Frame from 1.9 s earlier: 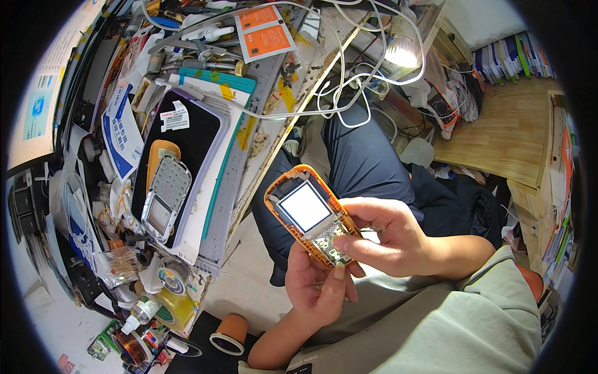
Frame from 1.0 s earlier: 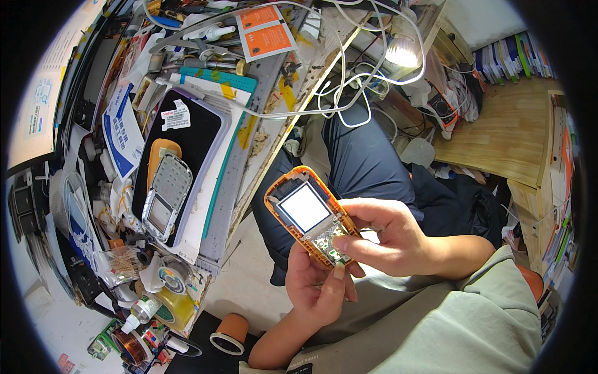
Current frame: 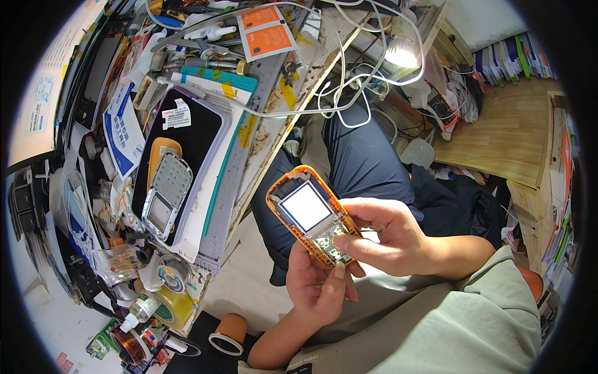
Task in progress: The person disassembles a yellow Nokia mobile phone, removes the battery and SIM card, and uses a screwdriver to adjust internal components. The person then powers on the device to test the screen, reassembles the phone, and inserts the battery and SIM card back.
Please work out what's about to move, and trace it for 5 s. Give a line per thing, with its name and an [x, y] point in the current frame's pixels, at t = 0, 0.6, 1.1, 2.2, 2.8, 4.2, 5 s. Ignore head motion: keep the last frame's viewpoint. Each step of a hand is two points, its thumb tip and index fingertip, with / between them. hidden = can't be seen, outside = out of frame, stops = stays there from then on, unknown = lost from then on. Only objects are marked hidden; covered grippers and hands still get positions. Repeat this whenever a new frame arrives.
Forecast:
orange phone body with lit screen: [314, 219] [289, 211] [160, 206] [157, 221] [160, 209] [164, 205] [166, 206]
left hand: [336, 264]/[321, 225] [315, 256]/[293, 217] [190, 234]/[163, 205] [185, 246]/[172, 219] [195, 237]/[175, 209] [202, 241]/[175, 208] [205, 240]/[175, 208]
right hand: [342, 245]/[322, 212] [338, 223]/[314, 197] [309, 150]/[290, 132] outside outside [359, 172]/[351, 153] [357, 171]/[351, 154]

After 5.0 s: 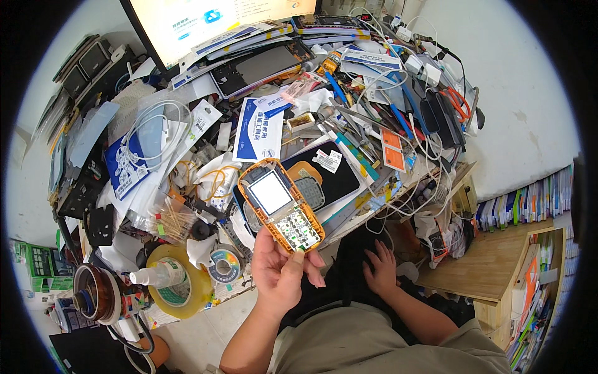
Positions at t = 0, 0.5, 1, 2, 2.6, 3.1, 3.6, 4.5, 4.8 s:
orange phone body with lit screen: [281, 207] [281, 207] [282, 206] [307, 251] [326, 281] [324, 282] [326, 283] stops
left hand: [298, 249]/[286, 213] [298, 249]/[285, 214] [298, 249]/[286, 215] [320, 300]/[314, 262] [332, 322]/[323, 287] [333, 321]/[324, 287] [334, 322]/[326, 288] [339, 320]/[330, 285] [339, 320]/[331, 286]
right hand: [366, 265]/[368, 250] [366, 265]/[368, 250] [366, 266]/[368, 250] [363, 288]/[351, 260] [355, 318]/[350, 280] [351, 318]/[348, 277] stops

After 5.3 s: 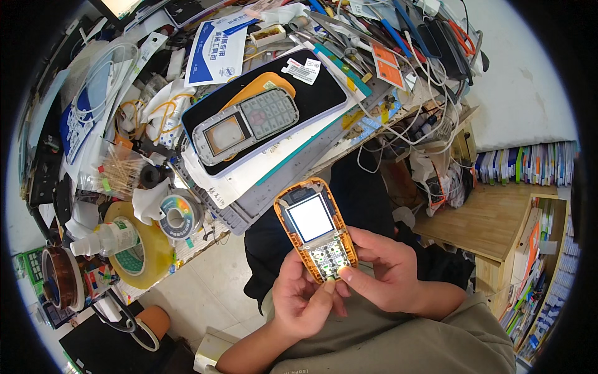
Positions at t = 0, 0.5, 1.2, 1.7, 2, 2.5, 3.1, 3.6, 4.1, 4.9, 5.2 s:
orange phone body with lit screen: [316, 232] [317, 231] [313, 231] [317, 237] [317, 239] [318, 240] [317, 240] [314, 242] [301, 243] [285, 246] [285, 245]
left hand: [329, 282]/[317, 237] [330, 281]/[318, 238] [326, 282]/[317, 239] [329, 289]/[324, 245] [328, 291]/[324, 247] [326, 290]/[323, 249] [328, 290]/[322, 248] [324, 290]/[319, 247] [313, 287]/[310, 248] [297, 295]/[302, 248] [297, 295]/[301, 246]
right hand: [346, 274]/[338, 226] [346, 273]/[338, 225] [346, 270]/[336, 227] [347, 268]/[331, 239] [346, 267]/[331, 241] [346, 269]/[329, 244] [344, 269]/[326, 239] [341, 267]/[326, 243] [329, 272]/[310, 243] [305, 280]/[295, 243] [309, 278]/[295, 244]

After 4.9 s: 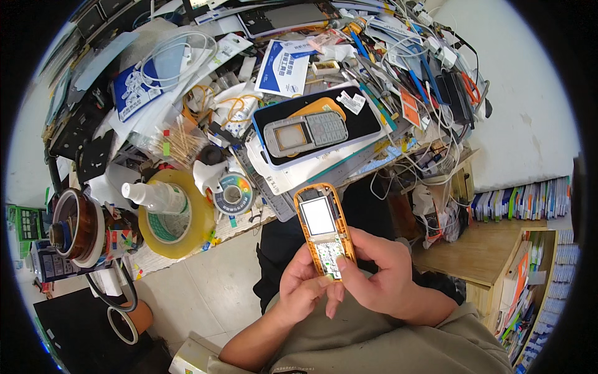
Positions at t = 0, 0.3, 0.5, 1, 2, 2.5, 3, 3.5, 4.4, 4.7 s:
left hand: [325, 279]/[334, 238] [323, 280]/[332, 238] [327, 280]/[334, 237] [332, 278]/[334, 237] [334, 279]/[335, 238] [335, 281]/[337, 240] [335, 283]/[338, 241] [335, 283]/[336, 243] [329, 287]/[331, 247] [336, 287]/[331, 246]
right hand: [339, 260]/[336, 227] [342, 259]/[335, 229] [343, 260]/[336, 230] [346, 261]/[337, 231] [348, 256]/[337, 227] [350, 260]/[341, 231] [350, 261]/[342, 233] [351, 260]/[341, 235] [346, 265]/[332, 240] [347, 267]/[332, 240]

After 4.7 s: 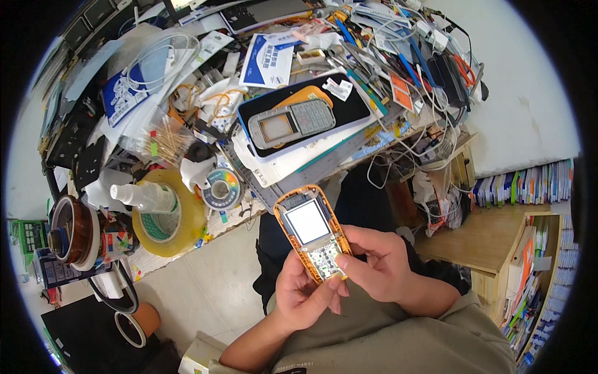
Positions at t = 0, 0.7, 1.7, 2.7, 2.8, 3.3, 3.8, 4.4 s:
orange phone body with lit screen: [313, 235] [316, 233] [318, 234] [319, 236] [319, 236] [316, 235] [312, 229] [276, 250]
left hand: [332, 280]/[325, 238] [337, 276]/[330, 238] [337, 279]/[330, 240] [336, 279]/[332, 243] [336, 279]/[332, 243] [336, 279]/[330, 242] [277, 266]/[287, 231] [218, 245]/[273, 207]
right hand: [342, 259]/[325, 231] [344, 256]/[328, 228] [345, 262]/[330, 230] [348, 263]/[330, 234] [347, 264]/[329, 235] [344, 262]/[327, 234] [340, 256]/[320, 227] [326, 160]/[321, 130]

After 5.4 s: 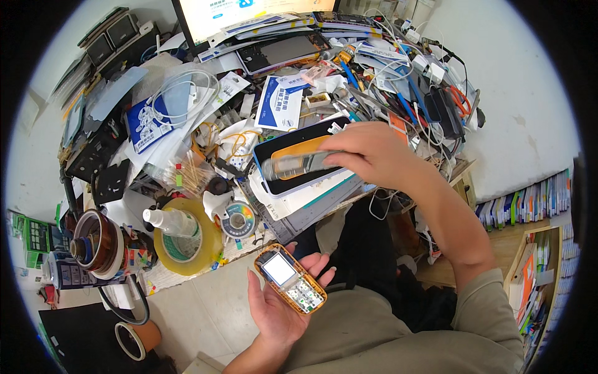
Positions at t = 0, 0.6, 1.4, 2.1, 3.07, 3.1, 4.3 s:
orange phone body with lit screen: [291, 279] [290, 269] [293, 258] [296, 260] [274, 277] [273, 277] [303, 259]
phone front cover with gold keypad: [302, 165] [334, 195] [349, 255] [346, 264] [352, 248] [351, 249] [316, 243]
left hand: [245, 270]/[291, 246] [244, 262]/[289, 234] [310, 263]/[279, 220] [318, 266]/[291, 227] [224, 276]/[267, 242] [224, 276]/[265, 243] [254, 261]/[294, 221]
right hand: [332, 165]/[324, 150] [377, 189]/[362, 177] [378, 244]/[372, 243] [375, 255]/[369, 255] [387, 262]/[373, 244] [388, 264]/[374, 245] [343, 267]/[339, 244]

